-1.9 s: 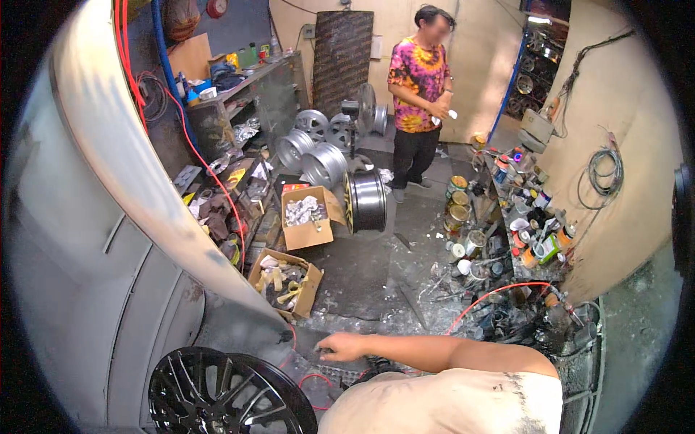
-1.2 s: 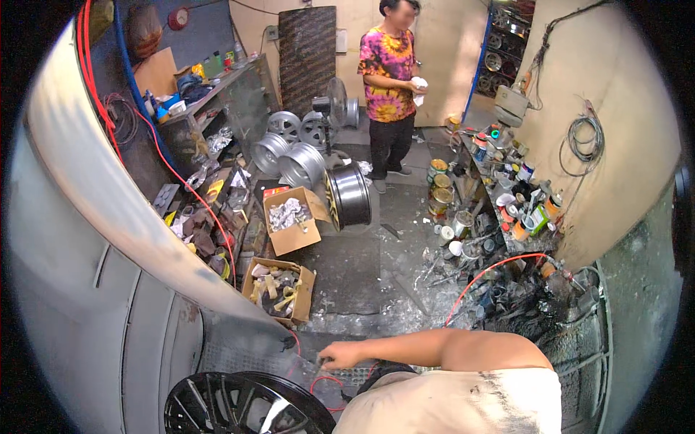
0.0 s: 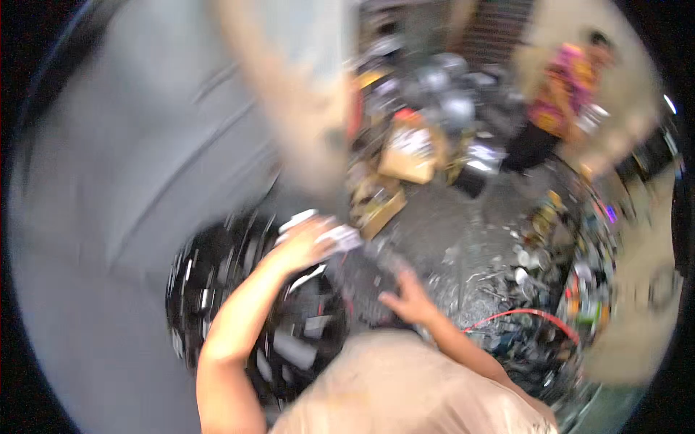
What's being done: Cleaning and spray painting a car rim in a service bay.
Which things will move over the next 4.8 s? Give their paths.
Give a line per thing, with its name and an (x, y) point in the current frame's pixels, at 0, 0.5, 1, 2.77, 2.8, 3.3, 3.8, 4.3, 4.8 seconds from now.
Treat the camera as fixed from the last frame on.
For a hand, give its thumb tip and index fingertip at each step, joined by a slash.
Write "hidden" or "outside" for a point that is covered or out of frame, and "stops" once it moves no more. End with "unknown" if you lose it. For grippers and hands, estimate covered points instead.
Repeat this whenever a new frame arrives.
glossy black multi-spoke car rim: (252, 309) (255, 315) (353, 239) stops
white wiping cloth: (324, 231) (323, 245) (265, 245) hidden hidden (446, 217) (403, 168) hidden hidden
left hand: (333, 244)/(333, 228) (180, 290)/(174, 275) (285, 323)/(272, 307) (377, 327)/(375, 306) (385, 320)/(381, 297) (455, 241)/(450, 208) (401, 166)/(396, 163) (463, 94)/(456, 94) (470, 156)/(467, 160)
right hand: (382, 299)/(392, 265) (328, 263)/(320, 245) (291, 258)/(274, 250) (330, 288)/(321, 280) (332, 288)/(324, 282) (440, 222)/(429, 231) (488, 230)/(480, 234) (509, 236)/(507, 247) (531, 260)/(524, 271)

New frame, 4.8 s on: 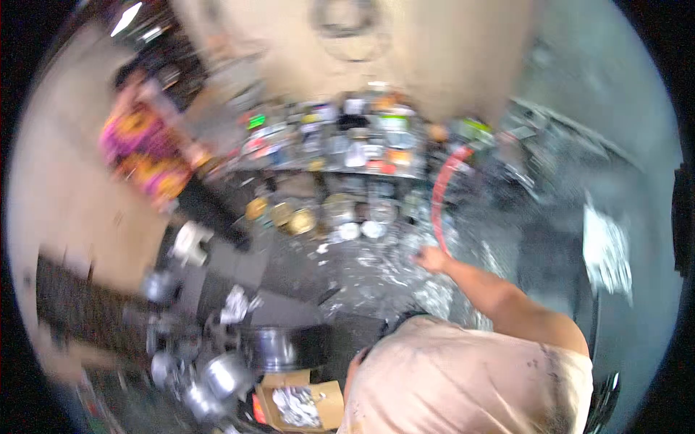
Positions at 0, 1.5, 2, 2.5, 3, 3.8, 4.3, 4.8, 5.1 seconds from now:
glossy black multi-spoke car rim: (604, 401) (604, 401) (604, 401) (604, 401) hidden hidden outside outside (596, 433)
metal spray gun with cup: (510, 157) (540, 146) (450, 213) (430, 399) (568, 416) (565, 425) outside outside (579, 423)
left hand: (323, 387)/(324, 382) (400, 380)/(397, 382) (438, 381)/(425, 377) (522, 359)/(515, 359) (587, 386)/(589, 402) (591, 389)/(580, 413) outside (566, 424)/outside (591, 395)/(581, 417)
right hand: (412, 261)/(422, 260) (538, 142)/(539, 139) (464, 241)/(459, 226) (470, 393)/(459, 400) (588, 398)/(587, 397) (593, 402)/(590, 408) (590, 413)/(585, 422) (572, 420)/(567, 429) (593, 399)/(588, 403)

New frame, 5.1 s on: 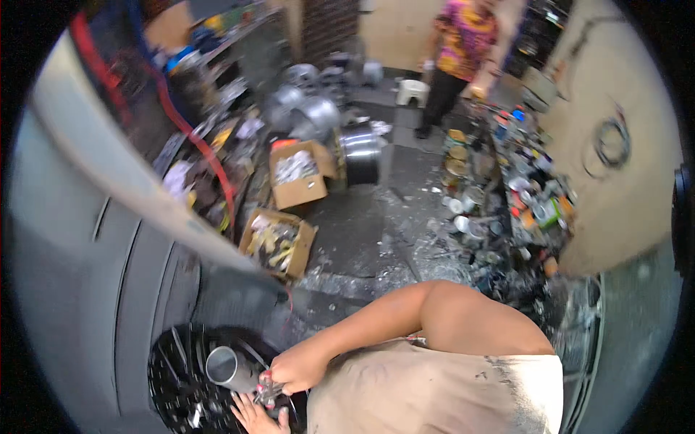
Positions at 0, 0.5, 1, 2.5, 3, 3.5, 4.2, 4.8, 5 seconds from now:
glossy black multi-spoke car rim: (215, 391) (227, 392) (219, 393) (223, 376) (222, 372) (224, 373) (221, 366) (217, 401) (219, 399)
metal spray gun with cup: (248, 380) (194, 378) (201, 370) (215, 381) (220, 389) (225, 317) (246, 339) (252, 400) (254, 424)
left hand: (285, 407)/(251, 391) outside (285, 430)/outside (273, 409)/(230, 394) outside/(225, 419) outside (289, 369)/(269, 354) outside/(281, 421) outside
right hand: (293, 390)/(285, 387) (223, 386)/(223, 384) (226, 380)/(217, 383) (251, 396)/(253, 389) (259, 408)/(260, 397) (253, 343)/(245, 334) (284, 352)/(288, 346) (280, 413)/(279, 414) (277, 429)/(276, 430)

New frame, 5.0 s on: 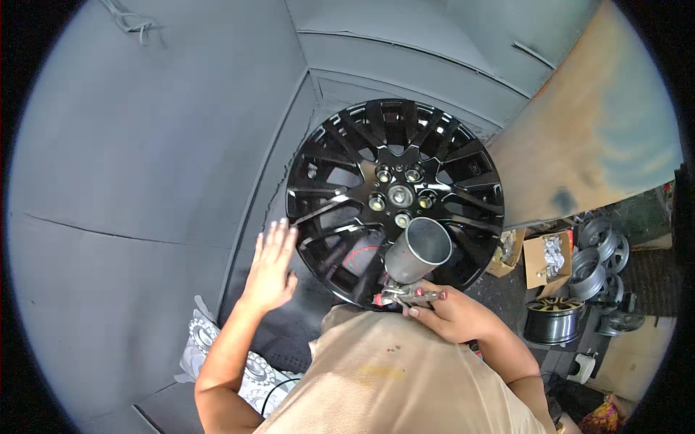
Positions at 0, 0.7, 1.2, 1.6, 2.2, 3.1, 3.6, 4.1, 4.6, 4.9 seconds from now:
glossy black multi-spoke car rim: (397, 199) (399, 196) (403, 191) (407, 195) (404, 193) (411, 190) (409, 192) (412, 192) (404, 190) (403, 191)
metal spray gun with cup: (410, 275) (510, 235) (527, 264) (524, 268) (488, 261) (486, 255) (495, 259) (484, 259) (451, 255) (479, 242)
left hand: (291, 272)/(296, 230) (404, 116)/(369, 91) (493, 239)/(495, 187) (380, 293)/(383, 285) (392, 248)/(373, 199) (414, 271)/(399, 215) (436, 244)/(429, 189) (411, 275)/(437, 235) (382, 279)/(397, 236) (386, 214)/(392, 175)
right hand: (414, 311)/(402, 301) (488, 263)/(486, 253) (502, 285)/(501, 277) (504, 285)/(507, 276) (469, 291)/(469, 278) (470, 283)/(467, 275) (477, 287)/(477, 269) (467, 290)/(464, 275) (440, 290)/(433, 278) (461, 275)/(456, 266)

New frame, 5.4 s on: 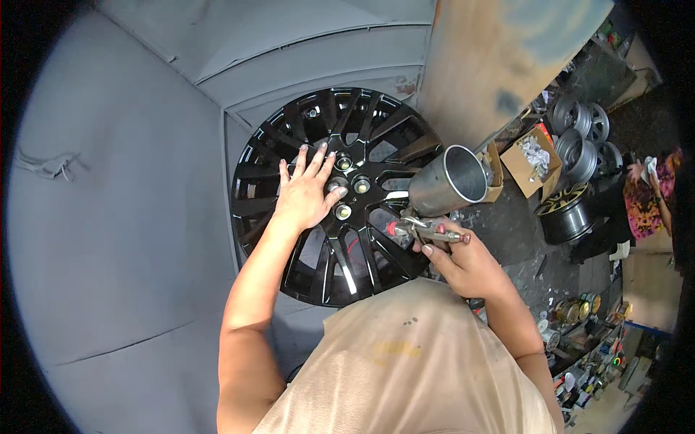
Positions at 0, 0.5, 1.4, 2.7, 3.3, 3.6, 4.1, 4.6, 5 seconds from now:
glossy black multi-spoke car rim: (340, 192) (341, 193) (347, 188) (377, 175) (361, 177) (361, 176) (369, 158) (369, 158) hidden
metal spray gun with cup: (434, 210) (439, 209) (484, 230) (518, 229) (522, 223) (537, 239) (553, 273) (566, 275) (553, 336)
left hand: (344, 191)/(332, 156) (338, 180)/(324, 143) (338, 244)/(331, 208) (465, 256)/(453, 226) (447, 248)/(461, 209) (434, 269)/(463, 242) (468, 221)/(476, 193) (552, 281)/(542, 282) (547, 273)/(543, 267)
right hand: (430, 247)/(422, 242) (434, 246)/(427, 236) (475, 265)/(466, 256) (503, 266)/(497, 261) (504, 259)/(501, 246) (510, 264)/(508, 244) (531, 279)/(538, 272) (547, 282)/(552, 276) (539, 330)/(542, 330)

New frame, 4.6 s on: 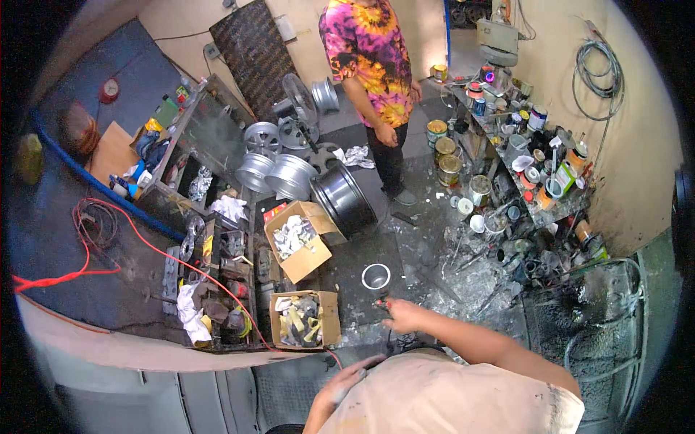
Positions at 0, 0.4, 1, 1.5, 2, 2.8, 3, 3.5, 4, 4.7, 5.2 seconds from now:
metal spray gun with cup: (379, 293) (457, 280) (522, 289) (596, 302) (614, 307) (613, 302) (615, 276) stops
green-labelled rectangular tin: (563, 178) (563, 178) (563, 178) (563, 178) (563, 178) (563, 178) (563, 178) (563, 178) (564, 178) (556, 244) (608, 285)
white cone paint strainer: (522, 163) (522, 163) (522, 163) (522, 163) (522, 163) (522, 163) (522, 163) (522, 163) (520, 159) (505, 158) (582, 206)
left hand: (366, 371)/(375, 358) (373, 333)/(369, 332) (333, 258)/(328, 257) (350, 253)/(349, 255) (399, 246)/(395, 245) (437, 211)/(432, 210) (446, 181)/(442, 182) (510, 184)/(511, 181) (510, 177)/(512, 170) (494, 165)/(496, 162) (568, 194)/(572, 191)
right hand: (386, 322)/(383, 307) (448, 305)/(452, 290) (494, 291)/(514, 287) (578, 281)/(585, 283) (628, 299)/(625, 297) (612, 287)/(615, 304) (603, 234)/(615, 245) (568, 183)/(582, 185) (564, 183)/(573, 183) (567, 251)/(578, 256) (602, 288)/(617, 299)

